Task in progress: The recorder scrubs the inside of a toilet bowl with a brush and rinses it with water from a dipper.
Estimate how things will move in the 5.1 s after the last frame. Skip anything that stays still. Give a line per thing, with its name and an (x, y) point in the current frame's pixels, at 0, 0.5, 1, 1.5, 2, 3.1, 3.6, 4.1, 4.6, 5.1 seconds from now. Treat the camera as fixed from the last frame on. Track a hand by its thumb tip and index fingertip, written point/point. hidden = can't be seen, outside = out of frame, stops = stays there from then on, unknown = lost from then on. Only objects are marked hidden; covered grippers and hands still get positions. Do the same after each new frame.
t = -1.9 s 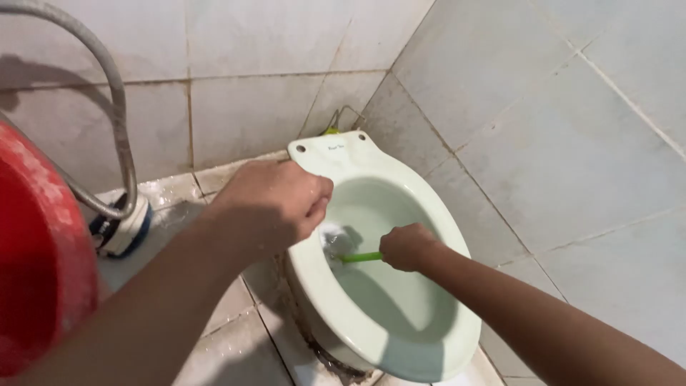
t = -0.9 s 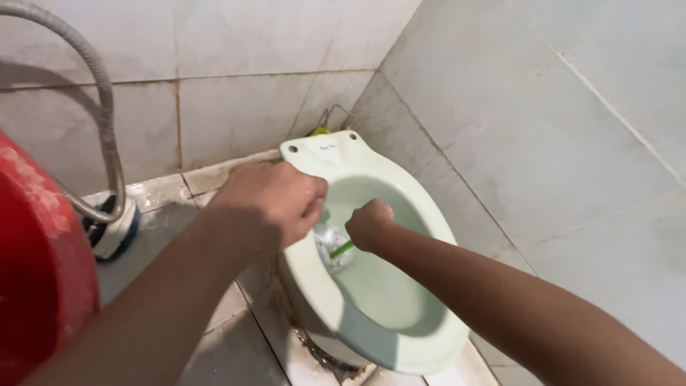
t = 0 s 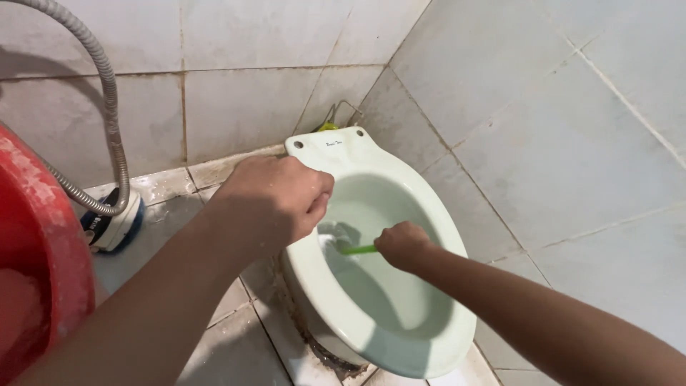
green toilet brush: (363, 249) (363, 237) (413, 240) (357, 262) (380, 261) (369, 219) (371, 249) (379, 252) (400, 253) (409, 276)
cream plastic water dipper: (17, 311) (17, 311) (17, 311) (17, 311) (17, 311) outside outside outside outside (61, 363)
left hand: (321, 198)/(314, 205) (316, 204)/(314, 206) (313, 174)/(299, 181) (397, 166)/(385, 179) (228, 181)/(221, 213) outside outside outside outside outside
right hand: (389, 252)/(388, 250) (391, 238)/(396, 241) (449, 252)/(446, 248) (375, 279)/(372, 282) (416, 289)/(408, 281) (391, 240)/(386, 241) (399, 261)/(399, 272) (412, 267)/(400, 271) (434, 268)/(424, 272) (449, 295)/(437, 300)

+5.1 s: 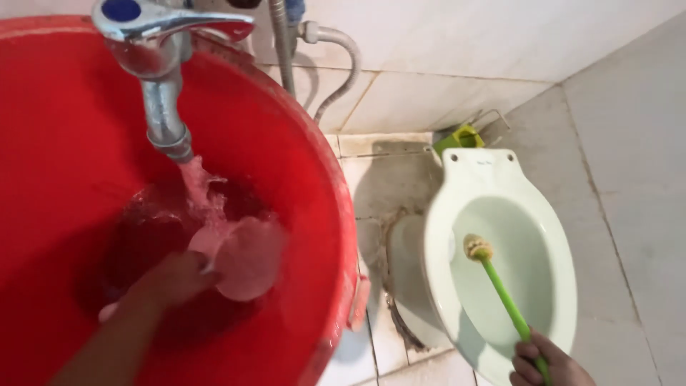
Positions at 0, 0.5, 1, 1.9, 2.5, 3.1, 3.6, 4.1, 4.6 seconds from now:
green toilet brush: (506, 300) (536, 324) (520, 306) (581, 371) outside outside outside outside (611, 369)
cream plastic water dipper: (242, 257) (249, 255) (555, 282) (627, 229) (555, 153) (631, 79) outside (653, 99) (568, 107)
left hand: (222, 270)/(213, 266) (197, 324)/(154, 360) outside/(489, 380) (648, 277)/(575, 272) (559, 200)/(506, 189) (592, 154)/(568, 132) outside (629, 208)/(580, 173) (567, 205)/(507, 165)
right hand: (542, 335)/(527, 333) (569, 364)/(556, 366) (537, 309)/(517, 312) outside outside outside outside outside outside

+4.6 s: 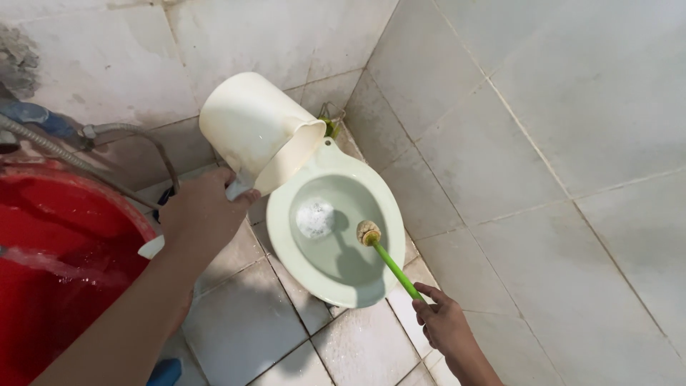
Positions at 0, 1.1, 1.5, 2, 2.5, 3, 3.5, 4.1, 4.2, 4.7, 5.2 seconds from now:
green toilet brush: (394, 268) (330, 223) (337, 222) (332, 221) (345, 222) (335, 221) (334, 223) (328, 231) (322, 225) (328, 229) (342, 220)
cream plastic water dipper: (260, 131) (251, 147) (245, 147) (254, 152) (252, 151) (260, 154) (253, 149) (267, 163) (266, 162) (236, 153) (235, 145)
left hand: (256, 194)/(231, 179) (251, 196)/(237, 199) (245, 195)/(234, 200) (258, 193)/(243, 196) (253, 197)/(241, 201) (264, 197)/(251, 201) (257, 193)/(241, 199) (263, 205)/(245, 202) (266, 204)/(243, 206) (242, 198)/(221, 205) (237, 193)/(215, 198)
right hand: (415, 303)/(415, 289) (346, 227)/(347, 227) (354, 222)/(351, 226) (352, 226)/(348, 222) (366, 226)/(361, 221) (344, 225)/(348, 225) (344, 223)/(342, 227) (339, 237)/(341, 236) (331, 230)/(334, 233) (341, 235)/(341, 233) (356, 229)/(355, 222)

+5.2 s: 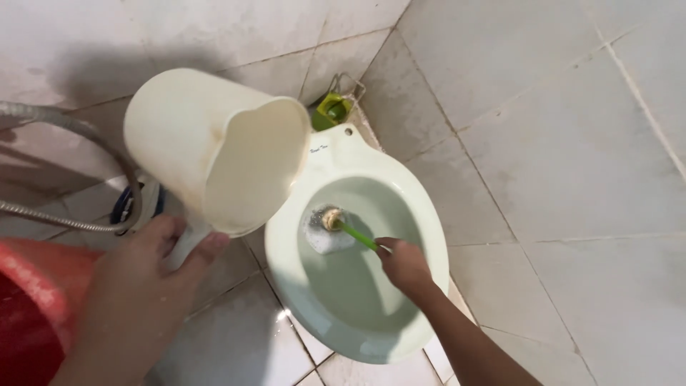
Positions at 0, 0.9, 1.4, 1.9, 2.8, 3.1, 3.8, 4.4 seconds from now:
green toilet brush: (361, 237) (358, 264) (347, 232) (390, 246) (404, 257) (425, 247) (374, 100) (359, 100)
cream plastic water dipper: (218, 150) (235, 151) (246, 157) (238, 147) (230, 139) (238, 107) (226, 126) (211, 154)
left hand: (222, 235)/(186, 235) (239, 240)/(201, 252) (243, 245)/(204, 244) (241, 236)/(205, 250) (240, 216)/(215, 236) (248, 187)/(213, 184) (232, 206)/(208, 206) (206, 241)/(193, 232)
right hand: (380, 250)/(378, 240) (382, 276)/(378, 268) (368, 248)/(370, 248) (420, 261)/(413, 248) (452, 280)/(447, 270) (500, 267)/(488, 260) (385, 91)/(394, 111) (378, 108)/(366, 117)

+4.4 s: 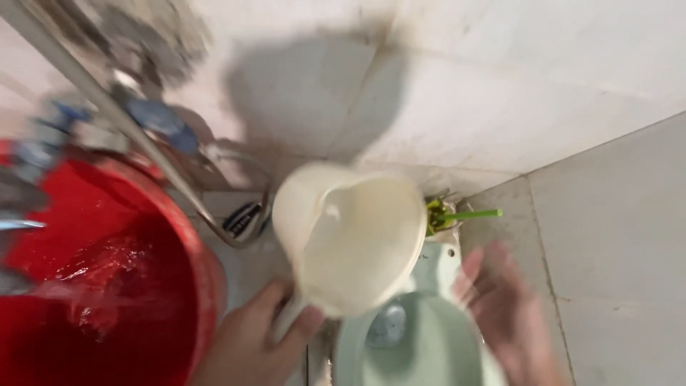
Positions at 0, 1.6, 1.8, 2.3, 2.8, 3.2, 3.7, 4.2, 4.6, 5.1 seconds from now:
cream plastic water dipper: (349, 238) (166, 323) (131, 353) outside outside outside outside outside outside outside
left hand: (317, 312)/(303, 290) (138, 342)/(148, 318) outside outside outside outside outside outside outside outside
right hand: (500, 256)/(481, 255) outside outside/(318, 378) outside outside outside outside outside outside outside

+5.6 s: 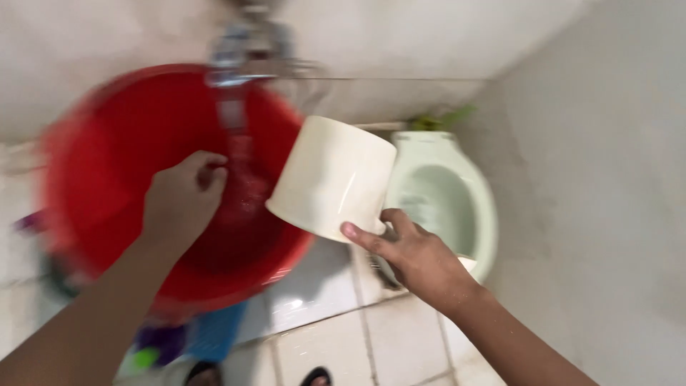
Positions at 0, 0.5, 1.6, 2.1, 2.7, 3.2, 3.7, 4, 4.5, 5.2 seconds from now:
cream plastic water dipper: (332, 179) (231, 175) (285, 162) (526, 254) (593, 284) (637, 238) (651, 181) (568, 183) (222, 198) (198, 185)
left hand: (224, 169)/(224, 159) (143, 203)/(142, 191) (178, 194)/(182, 182) (442, 222)/(444, 216) (502, 245)/(498, 247) (520, 218)/(503, 222) (498, 203)/(497, 197) (412, 162)/(397, 174) (137, 202)/(127, 212) (133, 200)/(130, 203)
right hand: (401, 257)/(344, 225) (253, 205)/(223, 185) (345, 232)/(354, 178) (555, 344)/(579, 304) (588, 342)/(626, 322) (598, 293)/(648, 259) (595, 270)/(604, 227) (564, 285)/(554, 253) (287, 239)/(289, 224) (232, 210)/(233, 213)

